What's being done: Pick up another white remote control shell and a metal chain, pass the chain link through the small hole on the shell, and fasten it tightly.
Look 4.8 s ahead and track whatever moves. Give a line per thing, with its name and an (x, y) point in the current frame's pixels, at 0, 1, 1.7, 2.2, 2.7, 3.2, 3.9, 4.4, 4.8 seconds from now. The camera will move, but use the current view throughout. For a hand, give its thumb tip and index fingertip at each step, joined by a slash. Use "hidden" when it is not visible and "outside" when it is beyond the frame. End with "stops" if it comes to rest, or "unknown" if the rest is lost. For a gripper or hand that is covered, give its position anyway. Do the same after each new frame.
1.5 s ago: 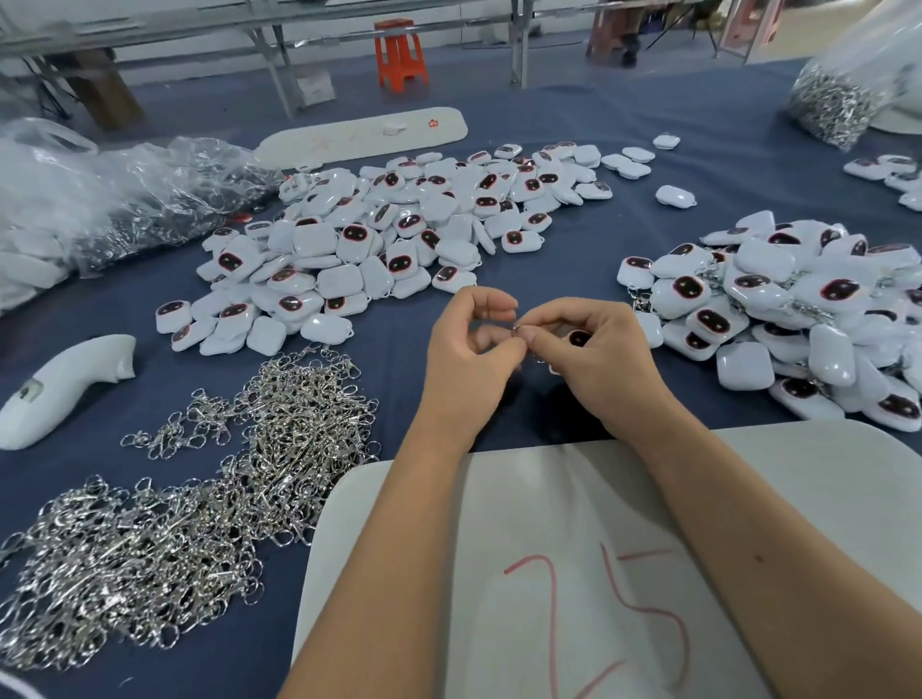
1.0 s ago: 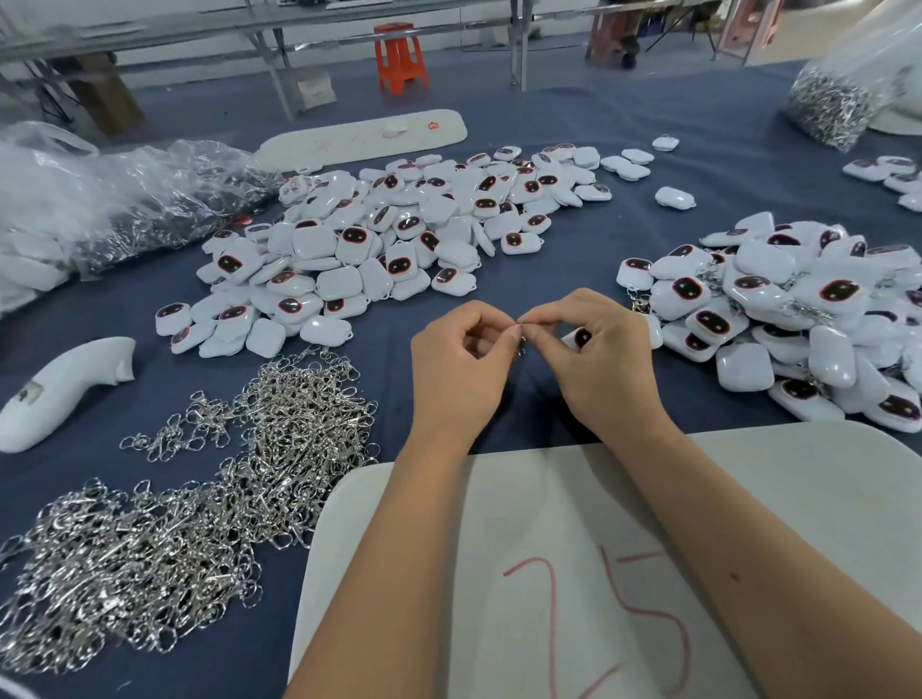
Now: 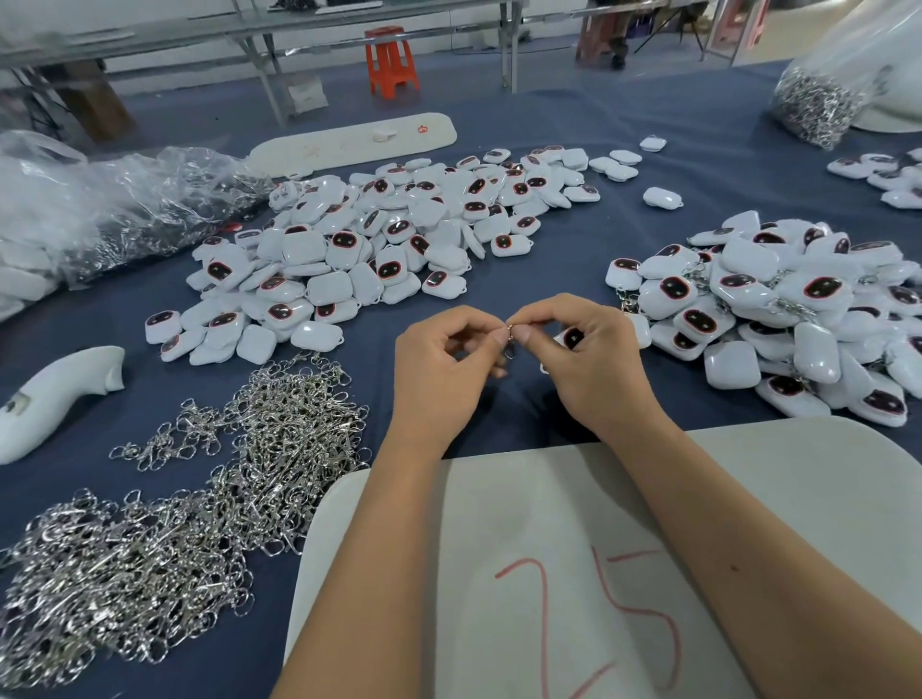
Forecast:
white remote control shell: (568, 343) (563, 342) (560, 354) (554, 352) (564, 346) (567, 333) (561, 329) stops
metal chain with clasp: (509, 343) (510, 330) (512, 338) (500, 358) (512, 346) (514, 342) (530, 352) (533, 364) (527, 348)
left hand: (495, 336)/(506, 337) (503, 338)/(509, 339) (497, 334)/(510, 337) (483, 340)/(497, 351) (495, 330)/(506, 339) (494, 334)/(506, 342) (517, 357)/(523, 358) (512, 360)/(520, 365) (514, 344)/(518, 354)
right hand: (520, 331)/(512, 330) (521, 330)/(511, 329) (520, 329)/(516, 338) (515, 339)/(509, 340) (519, 331)/(515, 339) (558, 308)/(552, 301) (550, 322)/(541, 317) (541, 326)/(534, 316) (547, 319)/(538, 310)

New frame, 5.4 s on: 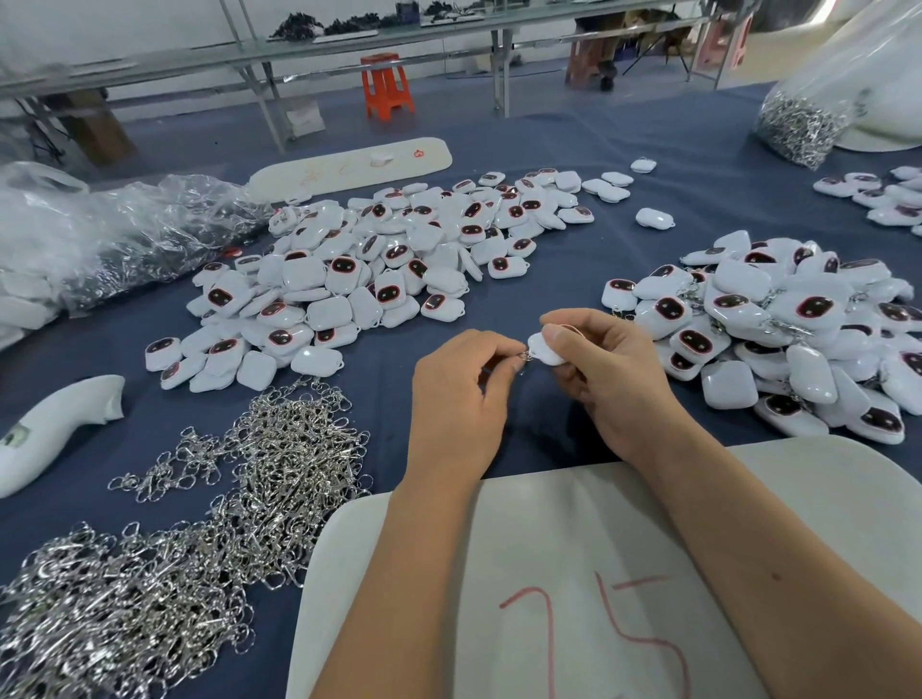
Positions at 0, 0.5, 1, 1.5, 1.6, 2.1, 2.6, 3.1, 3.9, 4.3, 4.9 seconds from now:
white remote control shell: (553, 344) (549, 345) (548, 340) (542, 328) (533, 331) (535, 341) (540, 329) (531, 338) (533, 329) (533, 335) (723, 277)
metal chain with clasp: (523, 360) (514, 373) (516, 368) (515, 342) (505, 343) (502, 350) (511, 356) (498, 350) (498, 332) (502, 346) hidden
left hand: (510, 356)/(522, 354) (504, 365)/(508, 378) (506, 360)/(514, 373) (507, 340)/(509, 329) (499, 340)/(501, 328) (481, 351)/(499, 346) (500, 349)/(516, 344) (477, 348)/(491, 358) (490, 340)/(504, 340) (482, 346)/(492, 352) (514, 305)/(526, 302)
right hand: (543, 332)/(541, 324) (535, 331)/(546, 338) (532, 330)/(546, 332) (528, 342)/(530, 312) (521, 352)/(526, 317) (519, 347)/(534, 334) (530, 338)/(533, 315) (514, 348)/(528, 329) (522, 341)/(526, 314) (525, 341)/(530, 321) (639, 296)/(709, 252)

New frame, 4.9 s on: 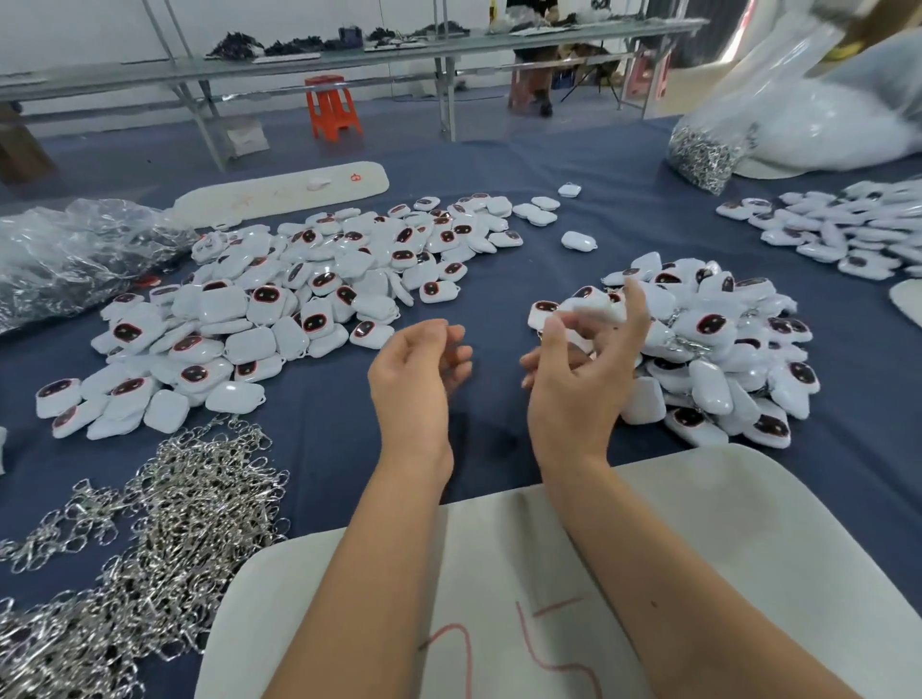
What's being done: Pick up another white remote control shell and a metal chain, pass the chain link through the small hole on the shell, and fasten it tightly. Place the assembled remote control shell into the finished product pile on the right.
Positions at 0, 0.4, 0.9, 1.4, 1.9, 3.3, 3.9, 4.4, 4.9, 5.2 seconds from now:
white remote control shell: (235, 398) (235, 398) (212, 391) hidden hidden (460, 410) (471, 396) stops
metal chain with clasp: hidden hidden hidden hidden hidden (419, 379) (429, 366) (430, 394) (425, 380) (425, 400)
left hand: (437, 332)/(448, 328) (381, 339)/(405, 341) (154, 408)/(176, 412) (189, 450)/(213, 426) (263, 376)/(287, 379) (409, 380)/(417, 376) (426, 380)/(424, 375) (419, 387)/(419, 390) (420, 381)/(413, 380) (411, 394)/(418, 400)
right hand: (554, 320)/(613, 277) (476, 352)/(483, 308) (249, 413)/(187, 400) (234, 443)/(259, 424) (283, 367)/(299, 405) (436, 363)/(430, 361) (440, 364)/(443, 350) (438, 381)/(430, 361) (437, 375)/(429, 369) (437, 392)/(429, 394)

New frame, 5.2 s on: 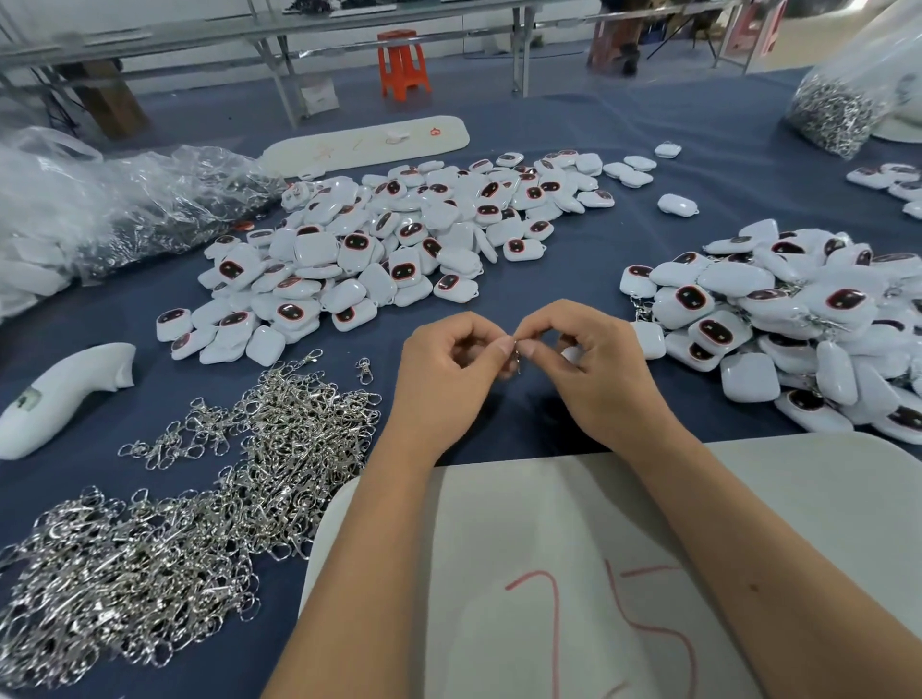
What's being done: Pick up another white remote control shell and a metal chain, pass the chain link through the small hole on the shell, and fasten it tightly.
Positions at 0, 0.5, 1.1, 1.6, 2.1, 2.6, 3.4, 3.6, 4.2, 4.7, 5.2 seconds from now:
white remote control shell: (571, 355) (570, 357) (576, 354) (570, 357) (570, 359) (570, 360) (560, 373) (581, 349) (578, 323) (571, 331) (571, 330)
metal chain with clasp: (514, 355) (517, 332) (525, 342) (522, 340) (515, 356) (517, 343) (508, 352) (510, 356) (544, 366) stops
left hand: (499, 347)/(508, 354) (508, 334)/(515, 340) (513, 333)/(525, 336) (516, 337)/(526, 339) (506, 337)/(519, 342) (499, 340)/(514, 348) (484, 337)/(502, 347) (483, 343)/(503, 354) (530, 367)/(538, 372) (529, 361)/(534, 370) (525, 356)/(531, 369)
right hand: (526, 348)/(519, 349) (524, 342)/(518, 332) (531, 343)/(523, 334) (525, 344)/(522, 339) (525, 345)/(524, 338) (524, 348)/(521, 343) (537, 310)/(551, 351) (594, 298)/(557, 309) (563, 301)/(568, 310) (555, 315)/(554, 323) (554, 317)/(555, 330)

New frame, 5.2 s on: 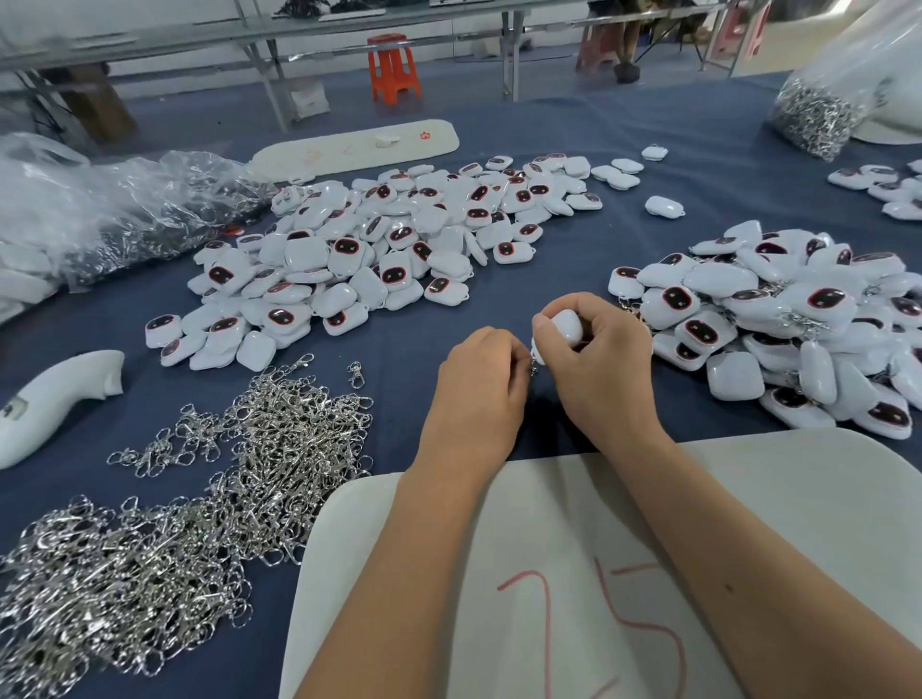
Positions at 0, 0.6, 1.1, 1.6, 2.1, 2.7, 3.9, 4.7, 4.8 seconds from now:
white remote control shell: (559, 331) (567, 325) (558, 324) (549, 316) (537, 315) (542, 304) stops
metal chain with clasp: (533, 369) (542, 345) (533, 354) (522, 323) (502, 319) (513, 337) (507, 320) stops
left hand: (514, 357)/(521, 370) (524, 341)/(533, 334) (515, 342)/(526, 341) (512, 332)/(516, 321) (492, 326)/(491, 320) (506, 330)/(516, 324) (492, 325)/(511, 331) (503, 329)/(524, 324) (504, 327)/(526, 325)
right hand: (543, 318)/(544, 332) (555, 296)/(554, 319) (552, 300)/(545, 315) (550, 299)/(535, 294) (527, 331)/(526, 299) (536, 323)/(530, 287) stops

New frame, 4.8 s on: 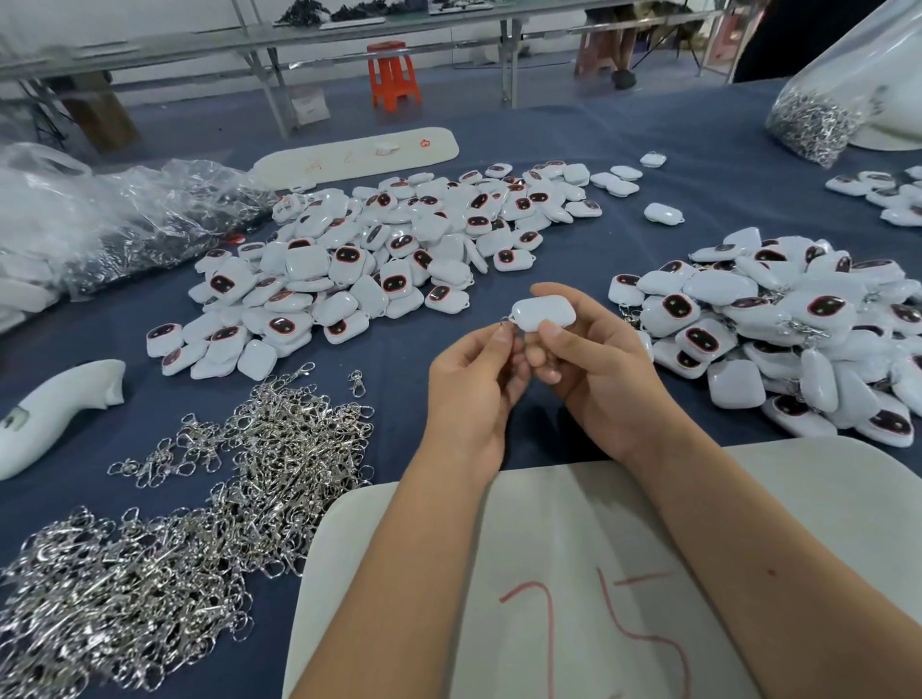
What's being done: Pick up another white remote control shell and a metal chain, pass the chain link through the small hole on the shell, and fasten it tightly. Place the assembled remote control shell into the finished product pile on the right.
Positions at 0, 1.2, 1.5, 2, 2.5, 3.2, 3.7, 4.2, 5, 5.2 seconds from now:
white remote control shell: (336, 308) (336, 308) (336, 308) (353, 320) (369, 331) (550, 345) (574, 347) stops
metal chain with clasp: hidden hidden hidden hidden hidden (488, 318) (504, 330) (498, 336) (516, 347) (516, 344)
left hand: (505, 335)/(527, 333) (554, 317)/(570, 308) (396, 345)/(397, 345) (306, 395)/(312, 385) (342, 384)/(355, 369) (491, 336)/(488, 330) (510, 345)/(504, 346) (499, 349)/(500, 330) (507, 341)/(511, 350) (506, 341)/(512, 349)
right hand: (537, 330)/(528, 294) (614, 311)/(673, 244) (428, 357)/(414, 334) (363, 352)/(342, 337) (384, 340)/(370, 320) (503, 339)/(495, 342) (519, 347)/(515, 347) (520, 345)/(515, 345) stops

